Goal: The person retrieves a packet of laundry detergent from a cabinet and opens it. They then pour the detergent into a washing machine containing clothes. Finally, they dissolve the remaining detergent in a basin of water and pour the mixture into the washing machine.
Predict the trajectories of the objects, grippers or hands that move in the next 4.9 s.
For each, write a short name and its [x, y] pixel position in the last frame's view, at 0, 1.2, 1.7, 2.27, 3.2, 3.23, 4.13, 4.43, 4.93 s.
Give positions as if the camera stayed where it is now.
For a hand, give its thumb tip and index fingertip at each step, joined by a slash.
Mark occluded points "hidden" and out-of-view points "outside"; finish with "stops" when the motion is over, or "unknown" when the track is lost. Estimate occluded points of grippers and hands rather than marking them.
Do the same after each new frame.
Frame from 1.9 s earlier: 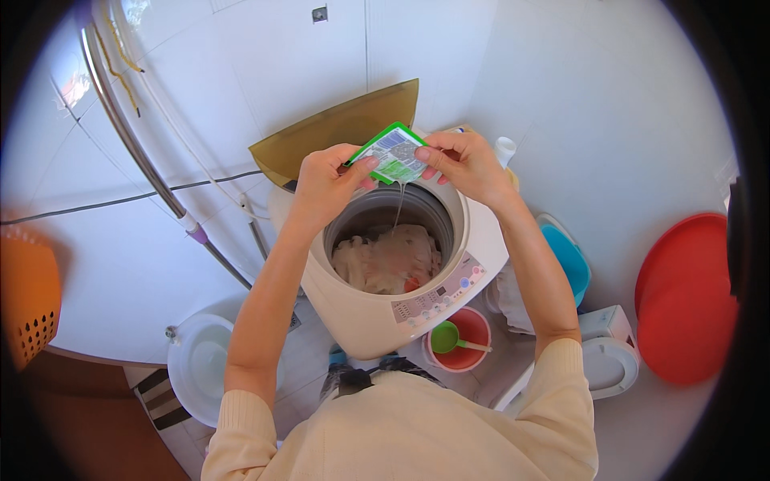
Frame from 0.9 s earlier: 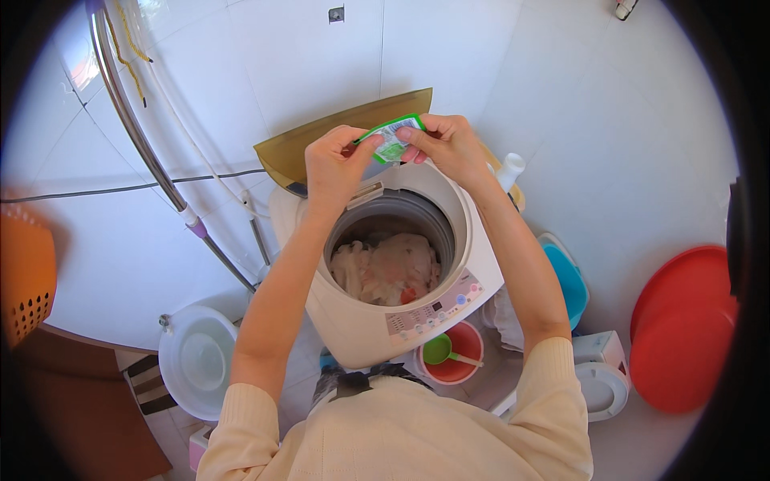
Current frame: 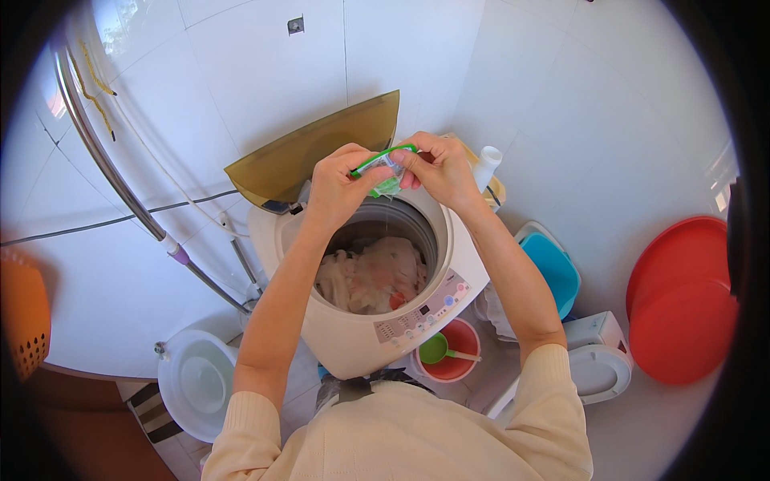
green detergent packet: [385, 170] [396, 136] [416, 138] [413, 190] [336, 181] [336, 180] [333, 264] [332, 264] [331, 250]
left hand: [382, 168]/[382, 166] [389, 142]/[387, 141] [409, 145]/[405, 142] [404, 194]/[398, 189] [330, 188]/[325, 188] [330, 189]/[324, 188] [323, 270]/[322, 257] [323, 270]/[321, 258] [323, 259]/[317, 256]
right hand: [396, 154]/[392, 156] [412, 132]/[408, 137] [429, 140]/[425, 145] [425, 188]/[424, 193] [346, 182]/[346, 188] [346, 183]/[346, 188] [363, 265]/[364, 260] [350, 285]/[351, 275] [360, 240]/[363, 232]

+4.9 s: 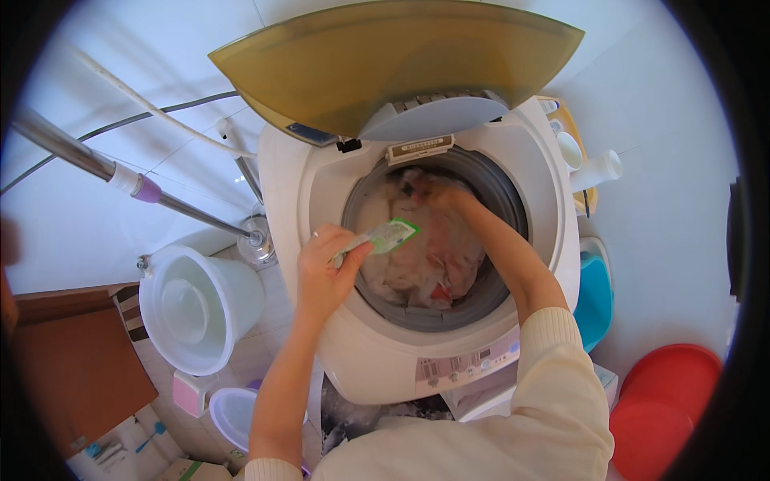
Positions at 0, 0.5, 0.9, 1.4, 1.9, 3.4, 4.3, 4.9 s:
green detergent packet: [383, 238] [450, 233] [564, 249] [603, 302] [590, 297] [585, 238] [568, 224] [473, 202]
left hand: [366, 249]/[357, 243] [428, 241]/[418, 219] [546, 263]/[536, 232] [654, 237]/[613, 225] [614, 262]/[593, 252] [578, 270]/[580, 243] [561, 251]/[556, 213] [454, 253]/[447, 240]
right hand: [416, 198]/[421, 184] [497, 250]/[487, 198] [609, 203]/[587, 214] [660, 245]/[637, 252] [653, 251]/[633, 260] [609, 232]/[598, 232] [578, 247]/[573, 228] [491, 220]/[493, 206]

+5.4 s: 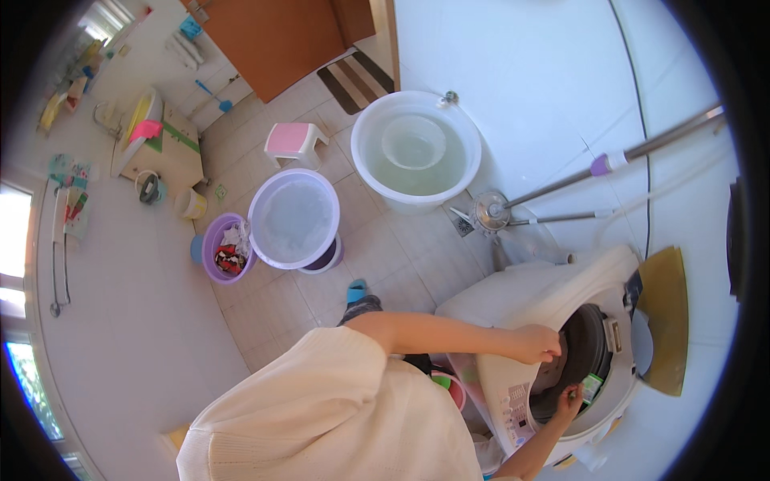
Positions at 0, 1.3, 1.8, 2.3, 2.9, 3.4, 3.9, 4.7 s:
green detergent packet: [590, 388] [243, 216] [248, 220] [273, 218] [287, 200] [303, 204] [306, 219] [317, 222]
left hand: [546, 361]/[550, 356] [248, 227]/[252, 225] [260, 226]/[261, 225] [278, 211]/[280, 216] [298, 197]/[295, 197] [316, 204]/[316, 204] [317, 211]/[319, 215] [323, 214]/[325, 218]
right hand: [581, 382]/[579, 383] [246, 217]/[250, 221] [253, 217]/[257, 220] [273, 211]/[279, 204] [290, 194]/[290, 187] [282, 234]/[284, 243] [296, 232]/[301, 234] [273, 230]/[277, 238]

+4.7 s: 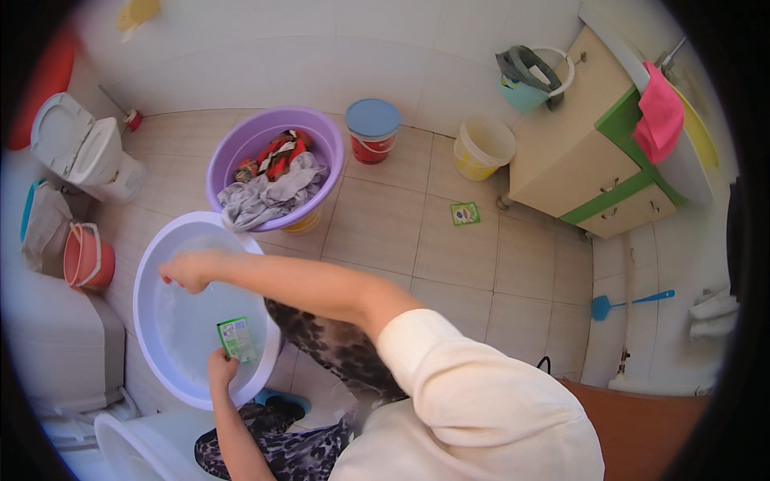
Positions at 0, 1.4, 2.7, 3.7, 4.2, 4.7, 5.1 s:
green detergent packet: [237, 340] [215, 357] [251, 323] [257, 322] [248, 319] stops
left hand: [234, 358]/[233, 354] [221, 371]/[221, 369] [238, 332]/[237, 330] [255, 335]/[254, 333] [244, 318]/[246, 324] stops
right hand: [199, 284]/[181, 280] [413, 242]/[419, 240] [252, 307]/[250, 309] [251, 308]/[249, 311] [248, 317]/[236, 310] [258, 308]/[237, 301] [249, 310]/[228, 308]

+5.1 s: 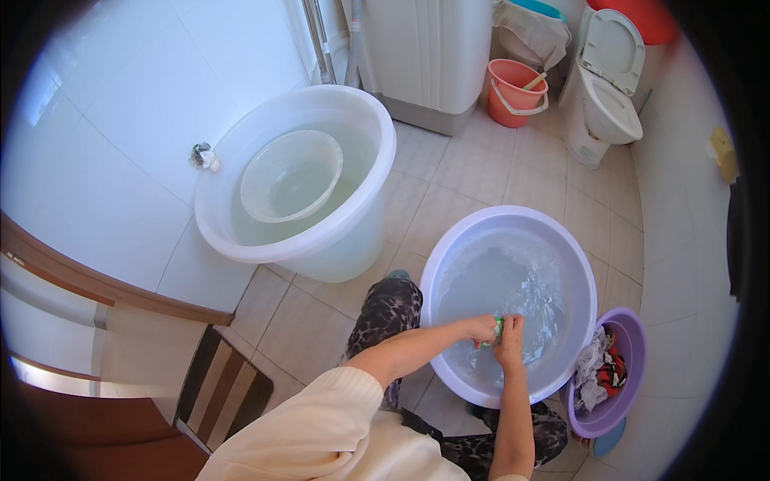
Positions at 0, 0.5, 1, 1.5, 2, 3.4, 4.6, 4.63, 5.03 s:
green detergent packet: [493, 332] [500, 333] [494, 336] [491, 330] [492, 327] [493, 323] [485, 330] [484, 330] [506, 305]
left hand: [494, 341]/[489, 341] [500, 339]/[494, 339] [502, 331]/[491, 334] [489, 333]/[486, 330] [485, 329]/[484, 326] [493, 331]/[491, 322] [474, 323]/[472, 318] [474, 322]/[472, 316] [505, 299]/[504, 297]
right hand: [497, 337]/[505, 318] [515, 322]/[512, 333] [508, 323]/[506, 334] [509, 323]/[510, 325] [509, 318]/[505, 330] [514, 318]/[510, 329] [498, 337]/[503, 331] [499, 337]/[503, 330] [518, 311]/[518, 310]

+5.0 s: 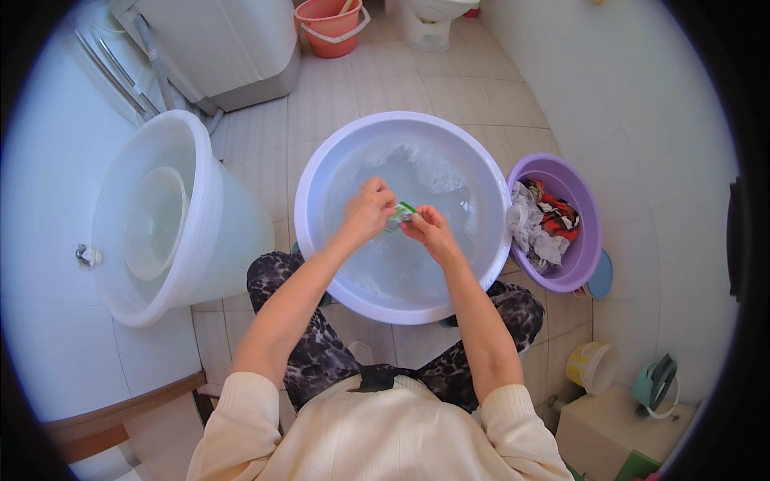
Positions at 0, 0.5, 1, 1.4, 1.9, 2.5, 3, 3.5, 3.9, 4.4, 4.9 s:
green detergent packet: [398, 215] [395, 219] [411, 212] [444, 166] [451, 151] [433, 241] [421, 252] [418, 257] [415, 255] [398, 221] [393, 235]
left hand: [391, 211]/[387, 210] [389, 206]/[384, 205] [392, 206]/[391, 207] [432, 186]/[428, 176] [444, 175]/[439, 168] [409, 226]/[409, 224] [418, 228]/[418, 229] [416, 232]/[414, 232] [414, 224]/[409, 215] [391, 218]/[388, 220] [388, 217]/[387, 229]
right hand: [416, 214]/[416, 212] [415, 210]/[414, 215] [425, 187]/[429, 188] [436, 131]/[444, 127] [436, 119]/[444, 117] [445, 236]/[451, 237] [422, 235]/[419, 227] [419, 240]/[415, 235] [422, 233]/[422, 233] [403, 225]/[401, 230] [396, 231]/[394, 227]

